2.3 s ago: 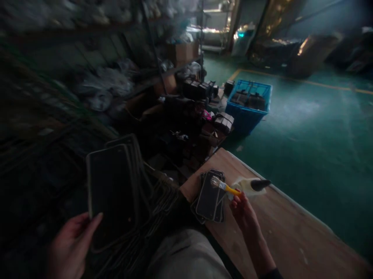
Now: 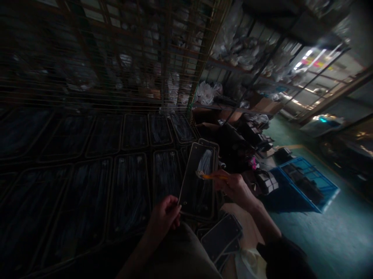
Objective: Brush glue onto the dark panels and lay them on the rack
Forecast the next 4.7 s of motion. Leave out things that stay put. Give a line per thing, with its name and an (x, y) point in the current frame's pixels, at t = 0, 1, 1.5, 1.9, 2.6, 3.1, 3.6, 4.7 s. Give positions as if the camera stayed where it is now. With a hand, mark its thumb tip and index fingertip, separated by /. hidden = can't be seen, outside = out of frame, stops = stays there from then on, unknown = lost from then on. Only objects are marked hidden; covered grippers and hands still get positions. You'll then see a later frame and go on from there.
yellow-handled glue brush: (211, 177) (213, 194) (213, 155) (218, 158) (225, 189) (222, 195) (229, 175) (227, 166)
right hand: (217, 174)/(211, 173) (221, 185)/(216, 189) (216, 161)/(212, 158) (224, 162)/(219, 161) (237, 182)/(231, 183) (232, 187)/(226, 190) (238, 173)/(232, 172) (233, 165)/(228, 164)

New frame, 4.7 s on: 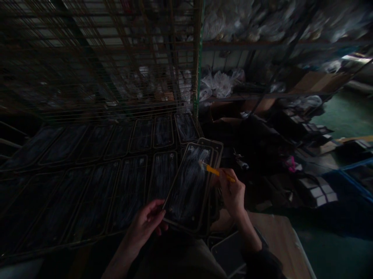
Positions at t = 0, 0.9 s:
yellow-handled glue brush: (216, 172) (235, 188)
left hand: (166, 210)/(166, 203) (172, 207)/(176, 198)
right hand: (222, 171)/(218, 169) (220, 196)/(217, 189)

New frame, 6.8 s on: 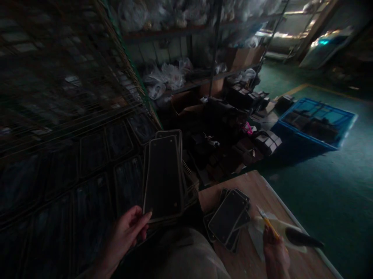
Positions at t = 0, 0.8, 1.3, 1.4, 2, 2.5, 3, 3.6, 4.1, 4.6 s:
yellow-handled glue brush: (268, 223) (163, 144) (167, 171) (167, 184) (157, 170) (144, 155) (143, 215) (155, 144) (157, 148) (160, 199)
dark rectangular panel: (163, 178) (155, 183) (154, 181) (154, 181) (154, 180) (152, 182) (151, 181) (151, 182) (152, 180) (154, 180)
left hand: (153, 212)/(145, 222) (142, 215)/(143, 218) (142, 215)/(142, 218) (141, 216)/(141, 219) (141, 215)/(142, 218) (137, 217)/(141, 216) (137, 217)/(141, 217) (134, 217)/(140, 215) (136, 217)/(141, 215) (139, 217)/(143, 217)
right hand: (279, 228)/(273, 222) (166, 148)/(165, 143) (171, 177)/(170, 171) (173, 191)/(170, 185) (160, 167)/(162, 165) (146, 157)/(145, 155) (149, 209)/(148, 208) (156, 147)/(154, 144) (160, 149)/(160, 147) (168, 209)/(161, 204)

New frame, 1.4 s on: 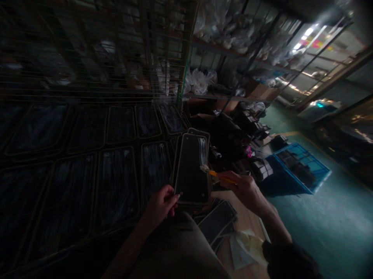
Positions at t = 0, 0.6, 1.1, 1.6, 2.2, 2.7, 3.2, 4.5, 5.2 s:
yellow-handled glue brush: (216, 174) (210, 161) (194, 145) (198, 192) (205, 140) (210, 143) (211, 184) (216, 153) (237, 153)
left hand: (180, 194)/(176, 197) (179, 194)/(176, 197) (177, 194)/(175, 195) (175, 194)/(175, 195) (176, 193)/(175, 193) (176, 193)/(175, 194) (179, 195)/(177, 196) (185, 198)/(184, 196) (188, 197)/(183, 202)
right hand: (224, 181)/(218, 176) (218, 160)/(213, 158) (197, 147)/(194, 145) (207, 189)/(201, 188) (206, 142)/(203, 139) (215, 145)/(211, 143) (219, 193)/(213, 188) (224, 164)/(219, 157) (239, 162)/(237, 156)

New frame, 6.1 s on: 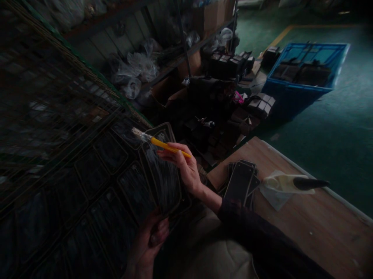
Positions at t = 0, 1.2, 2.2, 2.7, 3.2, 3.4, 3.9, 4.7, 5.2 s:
yellow-handled glue brush: (161, 144) (196, 141) (174, 166) (143, 161) (134, 162) (142, 159) (178, 164) hidden hidden
dark rectangular panel: (162, 174) (164, 173) (168, 172) (168, 172) (167, 175) (164, 173) (152, 168) (51, 172) (62, 197)
left hand: (165, 214)/(161, 221) (166, 212)/(162, 219) (147, 216)/(154, 208) (145, 220)/(149, 206) (142, 222)/(149, 209) (141, 222)/(149, 208) (111, 225)/(118, 218) outside (27, 228)/(34, 226)
right hand: (181, 151)/(170, 145) (215, 145)/(204, 140) (184, 178)/(176, 168) (148, 168)/(144, 162) (137, 169)/(133, 168) (145, 163)/(143, 158) (171, 178)/(167, 172) unknown

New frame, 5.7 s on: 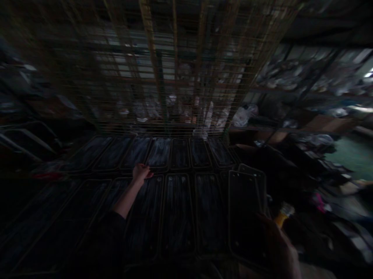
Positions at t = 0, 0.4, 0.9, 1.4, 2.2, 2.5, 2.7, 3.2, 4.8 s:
yellow-handled glue brush: (281, 219) (288, 216) (289, 197) (287, 217) (287, 215) (286, 217) (287, 217) (287, 218) hidden
dark rectangular panel: (247, 217) (248, 217) (247, 217) (239, 216) (240, 216) (243, 217) (242, 217) (243, 217) (245, 210)
left hand: (150, 165)/(149, 165) (216, 230)/(212, 230) (235, 195)/(234, 194) (243, 177)/(241, 179) (257, 175)/(259, 176) (262, 179)/(261, 181) (260, 173)/(260, 176) (262, 178)/(261, 178) outside
right hand: (265, 229)/(259, 217) (278, 233)/(267, 217) (290, 215)/(280, 204) (279, 236)/(269, 221) stops

